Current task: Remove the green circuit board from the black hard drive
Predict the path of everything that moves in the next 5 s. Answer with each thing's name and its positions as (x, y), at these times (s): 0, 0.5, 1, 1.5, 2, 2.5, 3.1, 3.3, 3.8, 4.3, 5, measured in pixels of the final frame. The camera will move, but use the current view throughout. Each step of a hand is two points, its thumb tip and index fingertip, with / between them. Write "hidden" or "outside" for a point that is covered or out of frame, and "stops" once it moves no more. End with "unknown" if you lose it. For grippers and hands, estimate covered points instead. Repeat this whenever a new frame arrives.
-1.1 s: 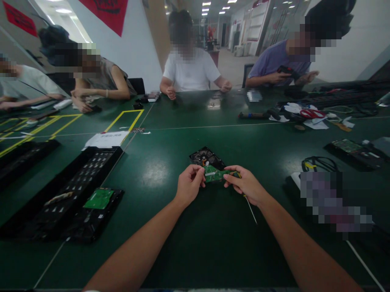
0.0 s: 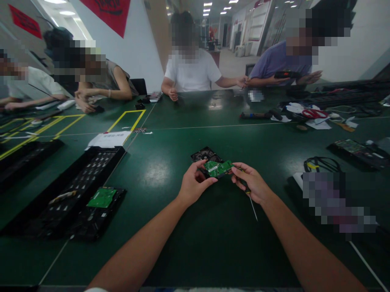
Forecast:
left hand: (215, 179)/(206, 161) (214, 178)/(205, 162) (213, 181)/(205, 165) (212, 179)/(204, 163) (211, 178)/(204, 163) (210, 177)/(204, 164) (209, 175)/(210, 171) (208, 175)/(209, 171) (209, 176)/(210, 174) (207, 175)/(208, 171) (210, 177)/(212, 173)

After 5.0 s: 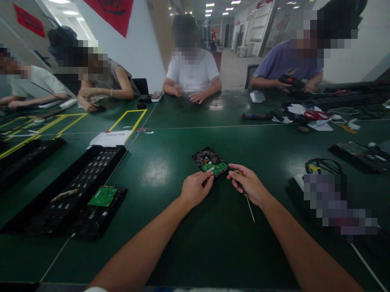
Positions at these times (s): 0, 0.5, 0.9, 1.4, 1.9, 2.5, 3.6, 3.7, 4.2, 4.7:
left hand: (211, 177)/(213, 173) (214, 180)/(216, 173) (213, 180)/(210, 169) (212, 177)/(202, 164) (213, 178)/(207, 162) (199, 167)/(201, 165) (209, 175)/(212, 169) (208, 175)/(211, 169) (210, 177)/(212, 169) (211, 178)/(212, 168)
right hand: (229, 172)/(229, 164) (229, 172)/(229, 164) (229, 172)/(229, 164) (229, 172)/(229, 166) (235, 165)/(234, 170) (226, 176)/(226, 169) (228, 174)/(228, 170) stops

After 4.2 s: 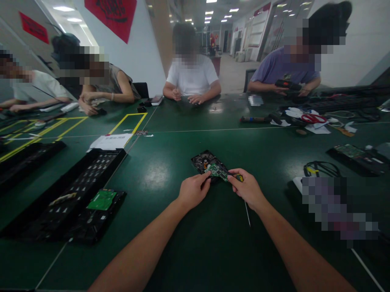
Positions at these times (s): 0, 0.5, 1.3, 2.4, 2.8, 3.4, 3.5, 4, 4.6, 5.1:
yellow and black screwdriver: (244, 194) (244, 193) (244, 193) (244, 193) (244, 193) (243, 192) (243, 192) (244, 194) (245, 189) (240, 186)
left hand: (209, 180)/(211, 172) (210, 181)/(212, 171) (211, 181)/(212, 171) (213, 182)/(214, 170) (213, 181)/(214, 170) (212, 181)/(214, 170) (212, 181)/(214, 170) (213, 182)/(214, 170) (211, 182)/(213, 168) (197, 169)/(198, 175)
right hand: (228, 176)/(228, 173) (229, 175)/(229, 172) (229, 175)/(229, 172) (229, 174)/(230, 172) (229, 174)/(230, 171) (229, 174)/(229, 172) (229, 174)/(230, 173) (229, 175)/(230, 174) (229, 174)/(229, 167) (226, 162)/(226, 167)

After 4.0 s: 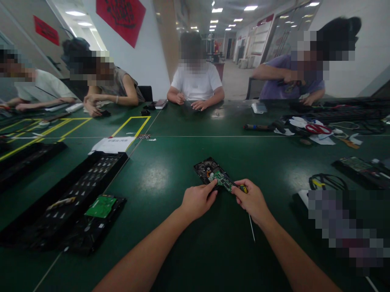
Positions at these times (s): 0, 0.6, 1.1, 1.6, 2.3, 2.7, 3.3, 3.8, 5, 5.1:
yellow and black screwdriver: (248, 206) (249, 202) (243, 197) (241, 196) (242, 200) (241, 200) (241, 200) (242, 202) (258, 189) (259, 191)
left hand: (216, 191)/(217, 179) (214, 191)/(216, 176) (199, 178)/(200, 184) (203, 181)/(205, 179) (209, 186)/(209, 181) (209, 187)/(209, 181) (212, 190)/(208, 182) (210, 189)/(208, 180) (218, 196)/(220, 180) (221, 199)/(222, 181)
right hand: (232, 185)/(233, 184) (233, 185)/(233, 177) (230, 172)/(229, 177) (227, 177)/(229, 176) (227, 181)/(228, 176) (227, 181)/(228, 176) (228, 181)/(229, 177) (228, 182)/(228, 180) (242, 187)/(243, 174) (243, 188)/(241, 176)

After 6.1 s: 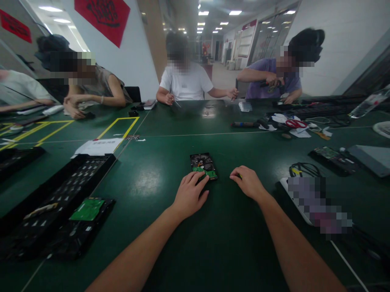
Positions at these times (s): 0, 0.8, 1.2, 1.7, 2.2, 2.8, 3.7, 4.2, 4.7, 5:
green circuit board: (206, 173) (206, 173) (206, 173) (206, 173) (206, 173) (206, 173) (206, 173) (206, 173) (197, 179) (194, 181)
black hard drive: (203, 166) (203, 166) (203, 166) (203, 166) (203, 166) (203, 166) (203, 166) (203, 166) (200, 173) (199, 175)
yellow and black screwdriver: (243, 180) (249, 181) (249, 179) (251, 179) (241, 177) (251, 178) (249, 177) (252, 176) (252, 176) (242, 175)
left hand: (206, 191)/(211, 176) (206, 191)/(210, 177) (205, 190)/(211, 176) (205, 190)/(211, 176) (206, 190)/(210, 177) (205, 190)/(210, 176) (205, 190)/(210, 176) (205, 190)/(210, 177) (202, 193)/(200, 185) (201, 193)/(195, 173)
right hand: (232, 175)/(231, 177) (239, 171)/(238, 171) (238, 173)/(237, 172) (239, 169)/(237, 171) (229, 174)/(233, 171) (242, 167)/(240, 167) (241, 169)/(241, 171) (244, 168)/(244, 169) (242, 167)/(241, 167) (233, 168)/(231, 167)

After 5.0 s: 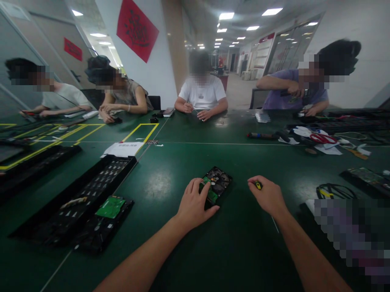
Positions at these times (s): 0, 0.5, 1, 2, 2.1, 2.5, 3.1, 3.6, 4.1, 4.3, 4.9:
green circuit board: (210, 191) (204, 191) (214, 183) stops
black hard drive: (215, 186) (211, 189) (223, 183) stops
yellow and black screwdriver: (261, 191) (220, 180) (215, 175) (229, 158) (229, 158) (235, 156) (233, 156) (233, 158) (232, 158) (231, 158) (230, 162)
left hand: (216, 205)/(211, 183) (201, 205)/(208, 183) (206, 204)/(208, 183) (214, 199)/(215, 180) (217, 198)/(217, 180) (218, 206)/(218, 181) (217, 198)/(217, 177) stops
right hand: (250, 182)/(249, 181) (216, 179)/(214, 182) (210, 178)/(209, 180) (219, 157)/(223, 150) (219, 157)/(224, 153) (225, 148)/(230, 152) (226, 157)/(230, 153) (227, 157)/(229, 155) (227, 158)/(228, 156) (227, 158)/(228, 156) (226, 162)/(224, 160)

